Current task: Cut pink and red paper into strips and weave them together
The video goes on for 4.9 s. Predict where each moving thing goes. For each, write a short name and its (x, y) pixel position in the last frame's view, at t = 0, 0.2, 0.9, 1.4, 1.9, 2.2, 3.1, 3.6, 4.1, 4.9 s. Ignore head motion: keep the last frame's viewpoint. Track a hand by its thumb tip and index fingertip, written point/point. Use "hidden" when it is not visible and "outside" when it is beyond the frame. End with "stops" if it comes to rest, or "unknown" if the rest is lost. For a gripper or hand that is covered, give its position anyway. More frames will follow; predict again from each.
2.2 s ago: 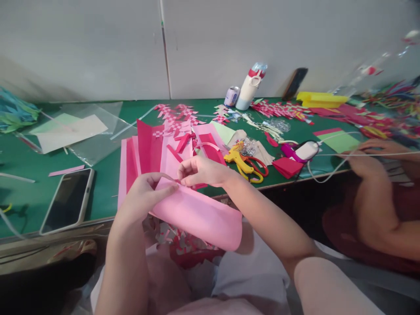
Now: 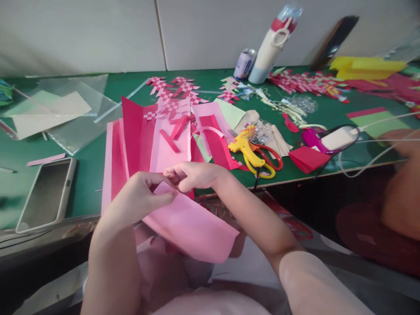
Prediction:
light pink paper sheet: (194, 226) (195, 227) (183, 211) (185, 205) (198, 218) (196, 214) (193, 200) (195, 199) (197, 197) (193, 191)
left hand: (171, 196)/(176, 197) (171, 193)/(174, 193) (165, 178)/(164, 179) (156, 179)/(153, 179) (154, 181)/(154, 176) (157, 182)/(154, 176) unknown
right hand: (183, 191)/(174, 184) (182, 188)/(180, 177) (197, 191)/(195, 188) (212, 184)/(207, 183) (216, 172)/(213, 176) (213, 172)/(210, 175) (200, 174)/(199, 173) (195, 172)/(189, 175) (194, 176)/(188, 177) (192, 179)/(183, 174)

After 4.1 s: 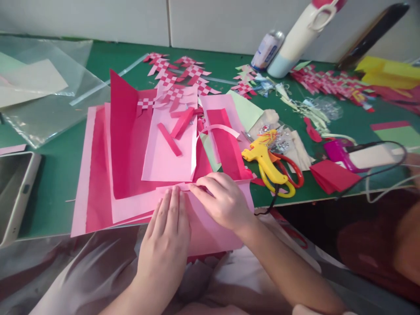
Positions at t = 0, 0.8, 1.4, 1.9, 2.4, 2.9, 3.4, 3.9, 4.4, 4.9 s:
light pink paper sheet: (202, 220) (197, 212) (197, 208) (197, 207) (196, 208) (196, 207) (198, 208) (205, 205) (208, 207) (209, 208)
left hand: (181, 224)/(190, 194) (184, 220)/(186, 189) (186, 219)/(178, 192) (185, 220)/(180, 190) (185, 217)/(178, 187) (187, 219)/(178, 190) (184, 221)/(188, 190) (192, 218)/(193, 189) (195, 222)/(197, 206) (200, 219)/(202, 188)
right hand: (198, 190)/(190, 189) (195, 192)/(184, 186) (196, 191)/(189, 186) (196, 192)/(190, 186) (196, 190)/(188, 185) (195, 195)/(188, 186) (201, 191)/(195, 187) (219, 188)/(214, 187) (218, 182)/(215, 184) (219, 186)/(215, 188)

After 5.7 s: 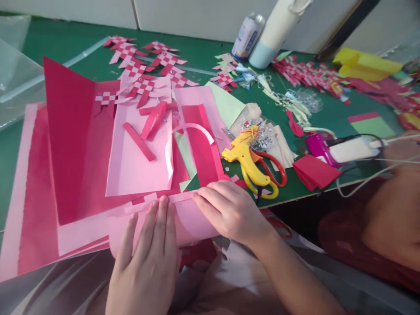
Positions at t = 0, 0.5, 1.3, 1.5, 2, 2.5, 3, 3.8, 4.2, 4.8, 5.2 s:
light pink paper sheet: (180, 221) (163, 226) (158, 227) (158, 227) (158, 226) (159, 226) (157, 227) (157, 227) (157, 226) (147, 229) (150, 226)
left hand: (171, 245)/(176, 206) (173, 248)/(183, 210) (179, 241)/(189, 207) (180, 242)/(191, 208) (189, 236)/(203, 206) (189, 234)/(201, 203) (191, 240)/(193, 212) (169, 248)/(172, 216) (153, 261)/(165, 222) (103, 234)/(118, 207) (107, 234)/(127, 209)
right hand: (203, 198)/(200, 200) (197, 208)/(192, 205) (213, 201)/(210, 202) (214, 202)/(209, 202) (222, 225)/(209, 199) (232, 222)/(217, 196) (216, 218)/(204, 193) (227, 220)/(211, 195) (215, 215)/(204, 193) (157, 213)/(152, 204) (158, 214)/(151, 209)

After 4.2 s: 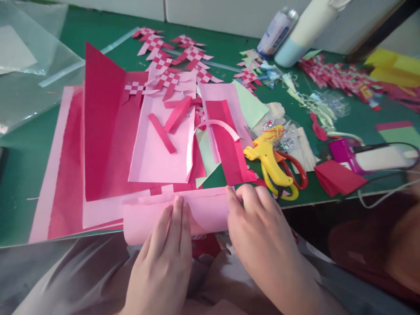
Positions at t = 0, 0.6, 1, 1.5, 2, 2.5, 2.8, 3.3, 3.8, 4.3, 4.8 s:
left hand: (178, 245)/(188, 211) (131, 216)/(147, 192) (134, 217)/(155, 195) (134, 219)/(155, 195) (143, 226)/(156, 200) (164, 224)/(173, 196) (159, 224)/(167, 199) (149, 231)/(157, 199) (138, 240)/(151, 199) (127, 243)/(134, 202) (141, 247)/(144, 214)
right hand: (236, 210)/(225, 188) (180, 202)/(176, 193) (181, 203)/(174, 198) (179, 204)/(173, 198) (177, 209)/(173, 199) (185, 215)/(176, 201) (185, 216)/(175, 199) stops

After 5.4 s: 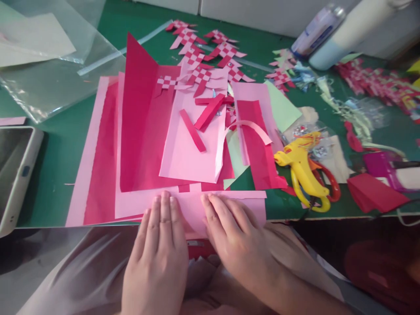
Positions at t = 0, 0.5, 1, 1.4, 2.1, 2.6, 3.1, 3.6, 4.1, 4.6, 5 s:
light pink paper sheet: (205, 215) (205, 215) (205, 214) (207, 215) (215, 214) (211, 213) (208, 213) (209, 212) (209, 212) (208, 218) (210, 223)
left hand: (174, 236)/(187, 201) (174, 237)/(190, 204) (174, 237)/(192, 204) (175, 236)/(189, 202) (202, 235)/(220, 204) (204, 230)/(216, 203) (202, 226)/(210, 203) (198, 228)/(209, 204) (186, 232)/(195, 198) (177, 235)/(186, 198) (176, 227)/(185, 193)
right hand: (210, 218)/(204, 199) (192, 231)/(190, 200) (200, 234)/(208, 198) (223, 228)/(234, 196) (233, 223)/(241, 193) (217, 226)/(219, 195) (214, 222)/(218, 191) (218, 219)/(219, 190) stops

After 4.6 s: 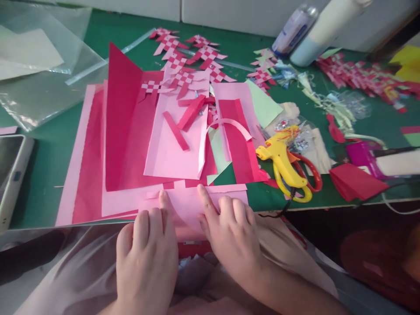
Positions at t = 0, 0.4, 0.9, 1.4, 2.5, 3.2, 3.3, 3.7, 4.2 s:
left hand: (160, 230)/(169, 195) (161, 223)/(169, 190) (147, 228)/(153, 192) (138, 229)/(132, 194) (139, 226)/(136, 194) (192, 221)/(200, 192) (192, 219)/(199, 192) (192, 221)/(207, 191) (192, 223)/(212, 193)
right hand: (203, 212)/(201, 186) (202, 212)/(201, 185) (202, 211)/(200, 185) (202, 211)/(200, 186) (202, 212)/(201, 187) (212, 211)/(203, 187) (213, 212)/(204, 187) (221, 213)/(222, 187) (240, 209)/(242, 185)

